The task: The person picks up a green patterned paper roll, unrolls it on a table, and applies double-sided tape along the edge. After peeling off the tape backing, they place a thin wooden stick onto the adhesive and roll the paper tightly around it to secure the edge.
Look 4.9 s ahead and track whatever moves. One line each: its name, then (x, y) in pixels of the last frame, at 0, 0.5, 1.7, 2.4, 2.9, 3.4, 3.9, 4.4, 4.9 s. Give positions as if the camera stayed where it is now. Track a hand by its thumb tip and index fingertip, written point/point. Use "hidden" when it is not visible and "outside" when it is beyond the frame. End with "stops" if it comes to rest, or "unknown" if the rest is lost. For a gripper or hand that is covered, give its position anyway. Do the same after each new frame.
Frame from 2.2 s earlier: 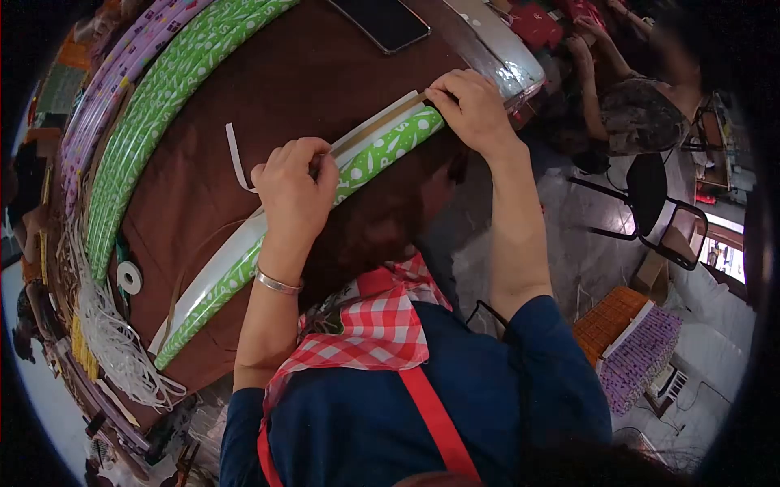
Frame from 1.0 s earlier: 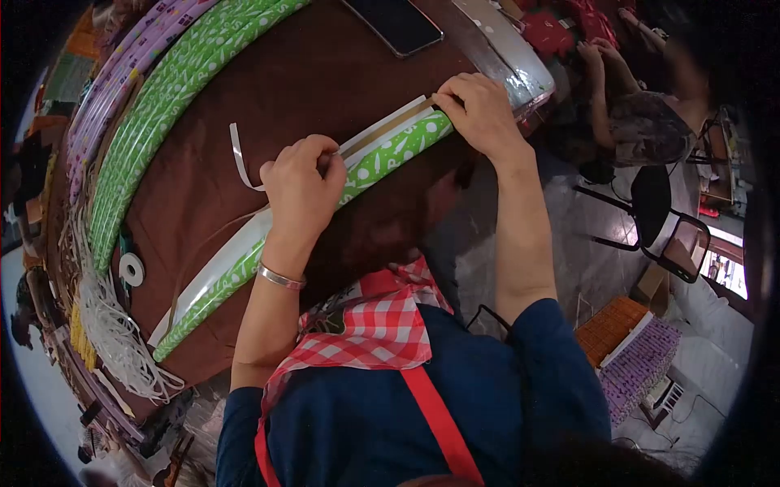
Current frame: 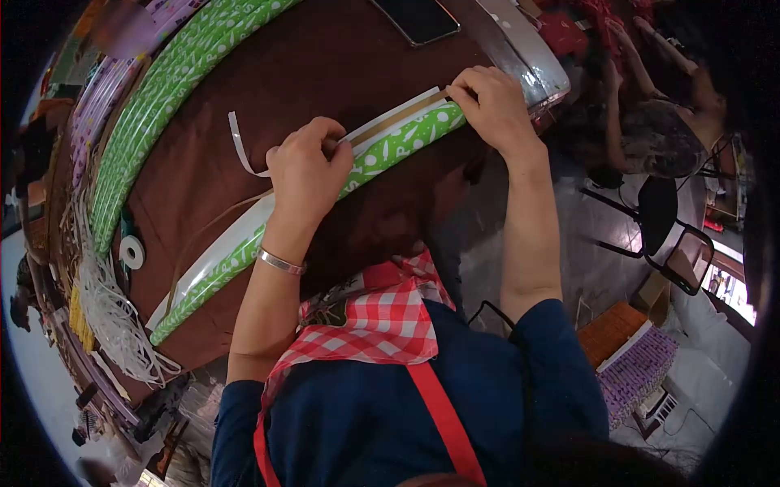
green patterned paper roll: (357, 173) (360, 170) (361, 171) (362, 168) (359, 166) (275, 226) (270, 234) (293, 218) (269, 235)
thin wooden stick: (356, 141) (358, 141) (360, 141) (357, 140) (356, 141) (275, 188) (274, 187) (295, 184) (260, 209)
white tape backing strip: (246, 163) (244, 163) (244, 163) (250, 164) (254, 164) (259, 163) (264, 161) (242, 167) (218, 178)
left hand: (341, 145)/(339, 137) (343, 144)/(339, 137) (345, 143)/(342, 138) (343, 144)/(340, 136) (342, 144)/(337, 135) (344, 144)/(341, 139) (346, 141)/(340, 135) (286, 192)/(279, 181) (254, 218)/(248, 209)
right hand: (451, 87)/(456, 91) (466, 94)/(463, 87) (456, 87)/(459, 90) (463, 85)/(466, 82) (412, 129)/(418, 115) (392, 145)/(396, 130) (368, 164)/(371, 149) stops

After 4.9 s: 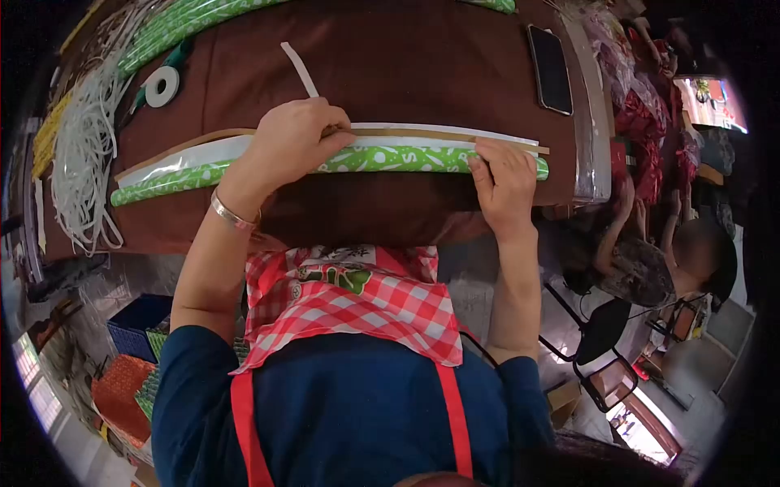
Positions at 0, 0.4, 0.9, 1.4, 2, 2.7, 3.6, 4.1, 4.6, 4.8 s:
green patterned paper roll: (346, 159) (348, 161) (322, 151) (298, 153) (296, 154) (297, 162) (294, 161) (292, 162) (288, 160) (279, 160)
thin wooden stick: (356, 131) (357, 129) (319, 125) (279, 132) (294, 129) (298, 143) (293, 137) (291, 138) (286, 138) (278, 140)
white tape backing strip: (306, 79) (303, 83) (350, 89) (194, 144) (194, 144) (237, 135) (229, 138) (233, 136) (238, 134) (242, 131)
left hand: (346, 134)/(340, 124) (367, 139)/(364, 129) (301, 142)/(294, 136) (104, 184)/(105, 190) (186, 146)/(179, 135) (205, 156)/(201, 156) (203, 150)/(196, 147) (207, 147)/(198, 147) stops
right hand: (470, 160)/(478, 150) (473, 158)/(480, 150) (476, 157)/(479, 143) (475, 156)/(479, 144) (475, 157)/(478, 143) (472, 158)/(478, 145) (475, 157)/(477, 145) (475, 157)/(478, 143) (475, 157)/(477, 143) (461, 154)/(464, 140)

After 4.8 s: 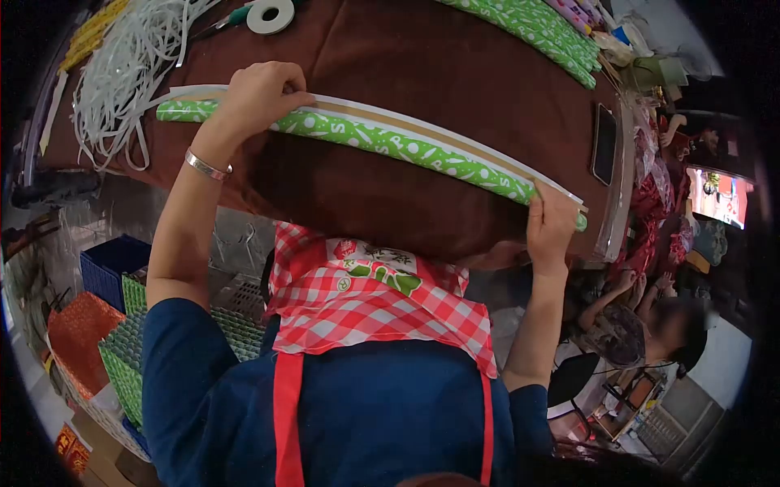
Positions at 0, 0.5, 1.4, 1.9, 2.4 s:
green patterned paper roll: (383, 141) (306, 123) (345, 148) stops
thin wooden stick: (390, 122) (401, 125) (345, 124) stops
white tape backing strip: (319, 99) (229, 86) (250, 95) (206, 83) hidden
left hand: (308, 96)/(296, 91) (309, 96)/(295, 93) (224, 100)/(226, 89) (127, 76)/(131, 64) unknown
right hand: (535, 194)/(539, 183) (322, 147)/(314, 116) (375, 171)/(365, 141) stops

